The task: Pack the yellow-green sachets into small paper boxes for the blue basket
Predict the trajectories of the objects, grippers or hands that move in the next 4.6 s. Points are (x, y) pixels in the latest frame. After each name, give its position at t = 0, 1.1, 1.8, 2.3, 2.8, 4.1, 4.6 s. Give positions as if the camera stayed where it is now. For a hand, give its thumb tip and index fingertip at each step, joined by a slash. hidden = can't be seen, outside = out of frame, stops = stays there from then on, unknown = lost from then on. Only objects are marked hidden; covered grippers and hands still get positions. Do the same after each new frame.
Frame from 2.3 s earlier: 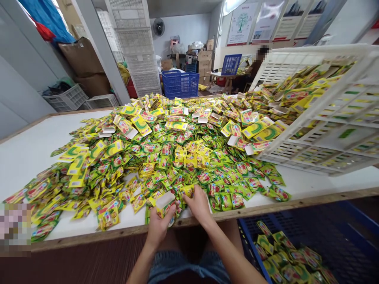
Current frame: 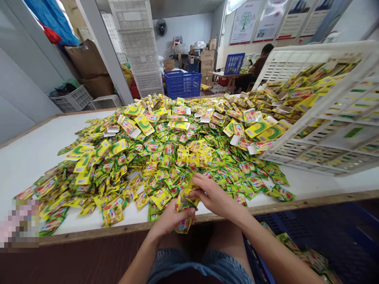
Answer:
small yellow-green paper box: (184, 215) (188, 209) (186, 205) stops
left hand: (196, 210)/(192, 205) (199, 206)/(197, 200) (199, 212)/(196, 204) (193, 208)/(191, 196) (178, 207)/(180, 201) (181, 209)/(184, 207) (181, 212)/(182, 203)
right hand: (195, 191)/(195, 195) (191, 193)/(194, 191) (187, 198)/(186, 199) (193, 203)/(189, 196) (192, 203)/(186, 199) (192, 207)/(189, 205) (194, 212)/(187, 204)

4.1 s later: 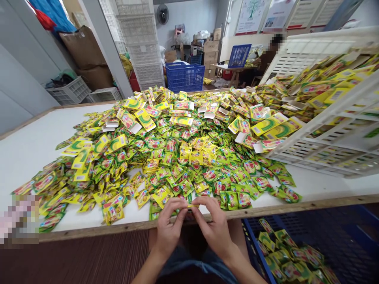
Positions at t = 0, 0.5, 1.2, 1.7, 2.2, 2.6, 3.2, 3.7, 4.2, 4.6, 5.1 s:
small yellow-green paper box: (245, 140) (245, 140) (245, 140) (244, 140) (230, 156) (199, 192) (156, 208) (164, 207) (171, 208) stops
bunch of yellow-green sachets: hidden hidden hidden hidden hidden hidden hidden (202, 158) (196, 153) (196, 155) (202, 162)
left hand: (184, 211)/(187, 208) (184, 213)/(185, 204) (128, 188)/(138, 197) (134, 203)/(150, 197) (173, 216)/(177, 207) (190, 216)/(189, 194) (168, 208)/(167, 199) (175, 209)/(174, 200) (181, 211)/(182, 202) stops
right hand: (196, 209)/(193, 207) (197, 214)/(190, 205) (257, 165)/(258, 155) (244, 150)/(241, 150) unknown

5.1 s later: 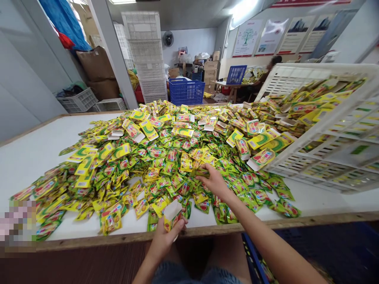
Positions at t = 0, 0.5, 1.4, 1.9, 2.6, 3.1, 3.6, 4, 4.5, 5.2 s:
small yellow-green paper box: (173, 215) (173, 213) (181, 215) (184, 223) (186, 228) (185, 228) (189, 212) (189, 211) (191, 216) (187, 219)
bunch of yellow-green sachets: (201, 172) (211, 192) (200, 207) (192, 195) (192, 201) (188, 207) (190, 210) hidden hidden hidden
left hand: (183, 220)/(184, 211) (182, 218)/(184, 210) (189, 222)/(187, 210) (195, 218)/(191, 219) (197, 223)/(194, 225) (196, 224)/(194, 225) (200, 222)/(200, 210) (196, 218)/(191, 205) (184, 219)/(184, 209) (183, 219)/(186, 214)
right hand: (198, 176)/(199, 171) (204, 196)/(204, 187) (196, 209)/(195, 198) (191, 199)/(190, 192) (191, 203)/(189, 190) (187, 210)/(185, 207) (193, 217)/(189, 212) (190, 215)/(192, 218) (197, 218)/(195, 211) (191, 219)/(186, 213)

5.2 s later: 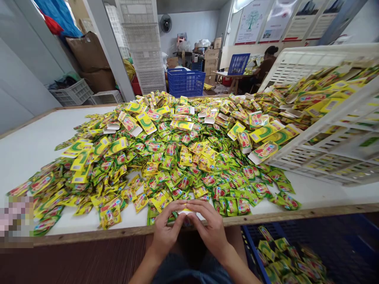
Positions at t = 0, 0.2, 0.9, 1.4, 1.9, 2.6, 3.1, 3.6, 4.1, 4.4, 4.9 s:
small yellow-green paper box: (187, 215) (186, 214) (251, 238) hidden hidden hidden hidden hidden hidden hidden hidden
small yellow-green paper box: (264, 152) (264, 152) (264, 152) (265, 151) (197, 193) (167, 221) (141, 213) (144, 212) (155, 206) (158, 203) (177, 208)
bunch of yellow-green sachets: hidden hidden hidden hidden hidden hidden hidden (180, 173) (177, 177) (182, 180) (192, 194)
left hand: (183, 214)/(186, 209) (182, 211)/(184, 205) (179, 213)/(178, 201) (177, 211)/(177, 204) (171, 197)/(186, 201) (169, 224)/(177, 213) (144, 212)/(152, 202) (148, 209)/(155, 197) (161, 205)/(162, 197) (166, 201)/(165, 192) (183, 206)/(183, 197)
right hand: (190, 215)/(186, 208) (190, 211)/(187, 208) (240, 216)/(237, 218) (251, 161)/(254, 159) (221, 200)/(213, 198) (194, 190)/(193, 191) (160, 204)/(153, 196) (177, 174)/(179, 174) (176, 178)/(176, 171) (180, 181)/(181, 178) (192, 190)/(190, 185)

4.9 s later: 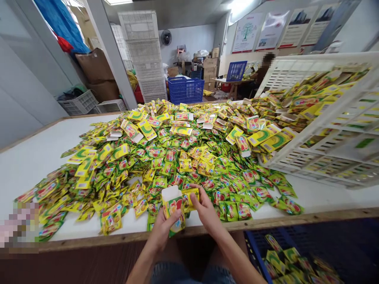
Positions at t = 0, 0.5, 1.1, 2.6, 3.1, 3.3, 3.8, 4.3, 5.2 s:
small yellow-green paper box: (174, 211) (190, 219) (190, 222) (187, 214) (188, 216) (188, 217) (188, 211) (282, 202) hidden
bunch of yellow-green sachets: (190, 198) (200, 191) (190, 201) hidden hidden hidden hidden hidden hidden
left hand: (181, 210)/(182, 201) (197, 220)/(194, 217) (200, 222)/(196, 221) (184, 215)/(186, 212) (184, 222)/(188, 214) (184, 218)/(188, 213) (183, 221)/(187, 214) (170, 212)/(173, 208) (172, 213)/(176, 209)
right hand: (190, 194)/(188, 190) (200, 196)/(199, 193) (194, 203)/(189, 203) (194, 211)/(190, 209) (194, 223)/(191, 215) (194, 217)/(191, 213) (194, 220)/(189, 216) (284, 217)/(279, 210) (243, 152)/(243, 151)

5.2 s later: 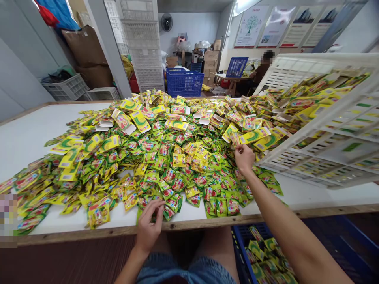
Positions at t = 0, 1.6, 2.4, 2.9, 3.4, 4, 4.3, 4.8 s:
small yellow-green paper box: (236, 142) (161, 209) (186, 205) (168, 206) (166, 205) (172, 204) (169, 204) (168, 205)
left hand: (163, 208)/(167, 204) (168, 206)/(170, 203) (187, 209)/(186, 200) (173, 207)/(169, 200) (172, 207)/(167, 193) (176, 204)/(173, 195) (174, 205)/(172, 198) (174, 205)/(174, 200)

